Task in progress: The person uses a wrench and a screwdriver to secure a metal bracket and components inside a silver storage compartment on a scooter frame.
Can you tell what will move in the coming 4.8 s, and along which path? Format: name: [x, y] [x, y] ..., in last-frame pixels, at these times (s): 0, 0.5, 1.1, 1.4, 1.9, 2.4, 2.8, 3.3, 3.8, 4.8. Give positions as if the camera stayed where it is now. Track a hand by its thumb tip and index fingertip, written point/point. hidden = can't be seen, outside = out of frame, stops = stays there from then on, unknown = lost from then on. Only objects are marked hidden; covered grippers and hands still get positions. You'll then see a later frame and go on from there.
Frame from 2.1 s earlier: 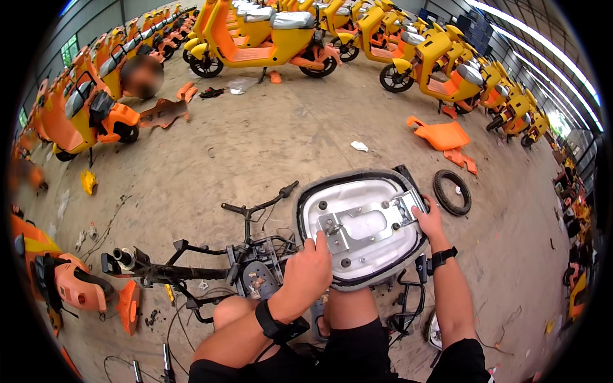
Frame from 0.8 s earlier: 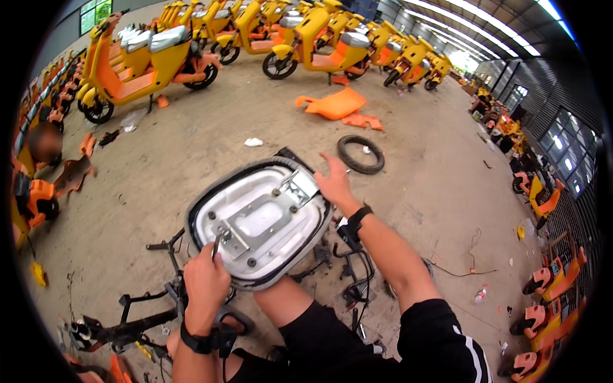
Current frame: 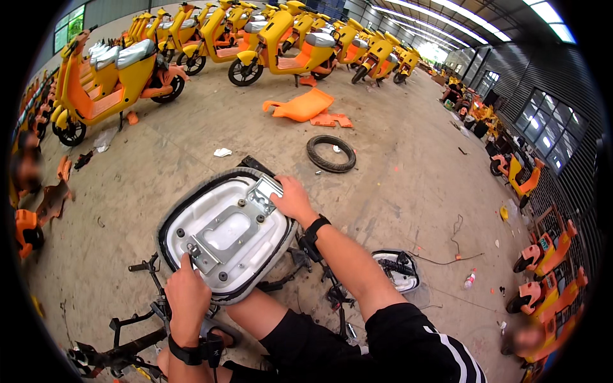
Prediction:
small metal wrench: [190, 259] [179, 245] [184, 244] [186, 245] [186, 248] [185, 250] [202, 251] [192, 259] [189, 243] [183, 251]
gray scooter seat with white underside and metal bracket: [228, 235] [233, 233] [243, 231] [240, 232] [241, 233] [241, 230] [258, 214] [241, 233] [234, 236] [233, 234]
left hand: [194, 276]/[185, 256] [180, 256]/[177, 249] [180, 246]/[168, 266] [182, 247]/[165, 261] [181, 247]/[155, 256] [179, 253]/[159, 259] [204, 262]/[197, 266] [200, 267]/[195, 276] [183, 258]/[183, 254] [175, 256]/[160, 266]
right hand: [274, 194]/[277, 178] [275, 194]/[280, 176] [280, 190]/[284, 174] [281, 190]/[284, 174] [281, 191]/[283, 175] [282, 189]/[283, 175] [295, 184]/[294, 172] [283, 192]/[285, 177] [280, 193]/[282, 180] [278, 192]/[281, 180]

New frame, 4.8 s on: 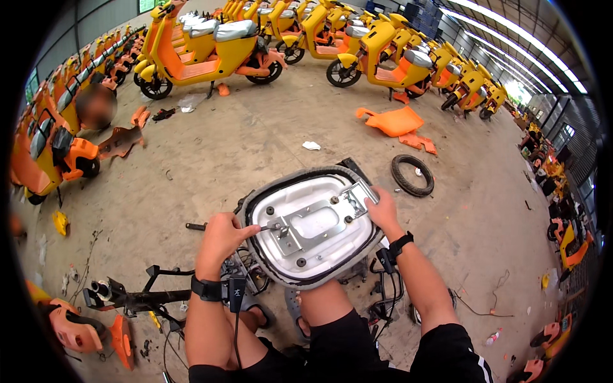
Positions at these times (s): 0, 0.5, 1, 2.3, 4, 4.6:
small metal wrench: [266, 228] [274, 237] [274, 241] [277, 221] hidden hidden
gray scooter seat with white underside and metal bracket: [312, 226] [314, 225] [308, 222] [312, 221] [317, 221] [335, 207]
left hand: [257, 230]/[237, 234] [272, 247]/[260, 261] [279, 253]/[266, 258] [279, 234]/[272, 233] [274, 228]/[271, 229] [287, 221]/[286, 209]
right hand: [367, 199]/[372, 189] [369, 201]/[373, 189] [363, 199]/[368, 188] [366, 199]/[371, 187] [368, 198]/[372, 186] [380, 191]/[383, 181]

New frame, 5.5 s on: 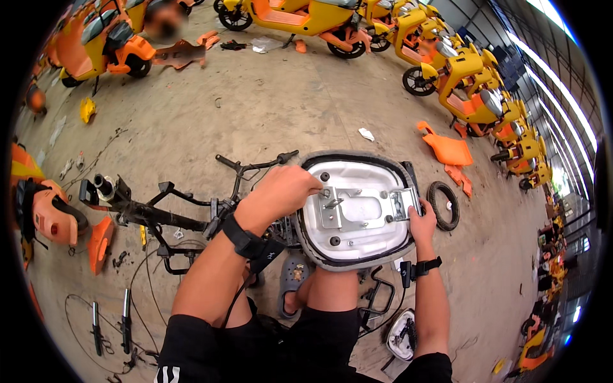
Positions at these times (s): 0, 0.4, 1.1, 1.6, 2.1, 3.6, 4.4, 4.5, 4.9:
small metal wrench: [320, 191] [321, 191] [322, 194] [320, 194] [319, 213] [313, 195] [311, 193] [311, 195] [315, 209]
left hand: [312, 192]/[315, 189] [316, 189]/[316, 184] [317, 191]/[311, 186] [312, 193]/[300, 191] [318, 227]/[301, 233] [309, 186]/[288, 187] [303, 187]/[278, 189] [303, 190]/[277, 194] [314, 221]/[296, 230]

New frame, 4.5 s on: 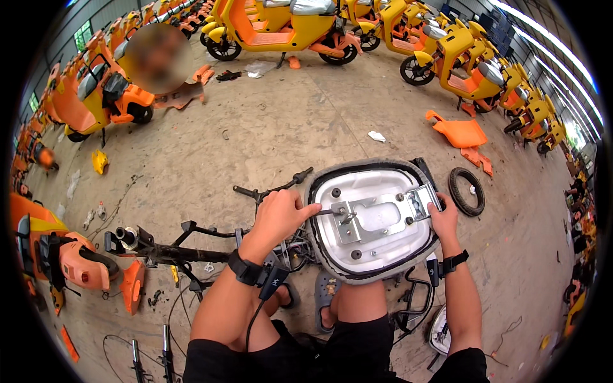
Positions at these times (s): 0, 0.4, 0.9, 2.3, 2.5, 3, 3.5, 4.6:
small metal wrench: [327, 212] [331, 226] [338, 225] [333, 210] [334, 213] [333, 223] [341, 223] [352, 200]
left hand: [317, 209]/[294, 217] [332, 237]/[316, 249] [343, 239]/[330, 243] [327, 204]/[305, 204] [329, 216]/[313, 213] [344, 235]/[329, 232] [342, 231]/[329, 227] [342, 212]/[342, 205]

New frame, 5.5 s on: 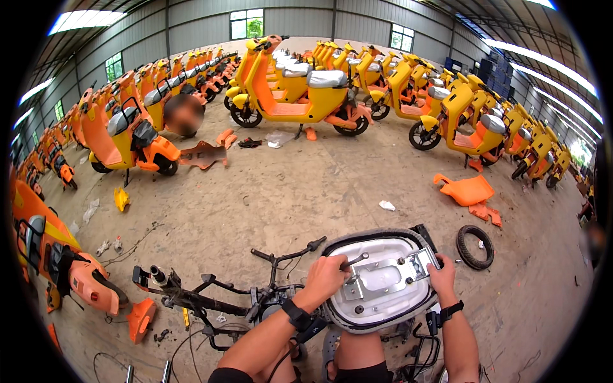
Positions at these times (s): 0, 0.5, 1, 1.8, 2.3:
small metal wrench: [353, 261] [340, 257] [339, 267] [341, 271] [344, 271]
left hand: [346, 274]/[344, 268] [342, 263]/[340, 253] [328, 270]/[335, 265] [332, 268]/[341, 266] [326, 277]/[339, 270]

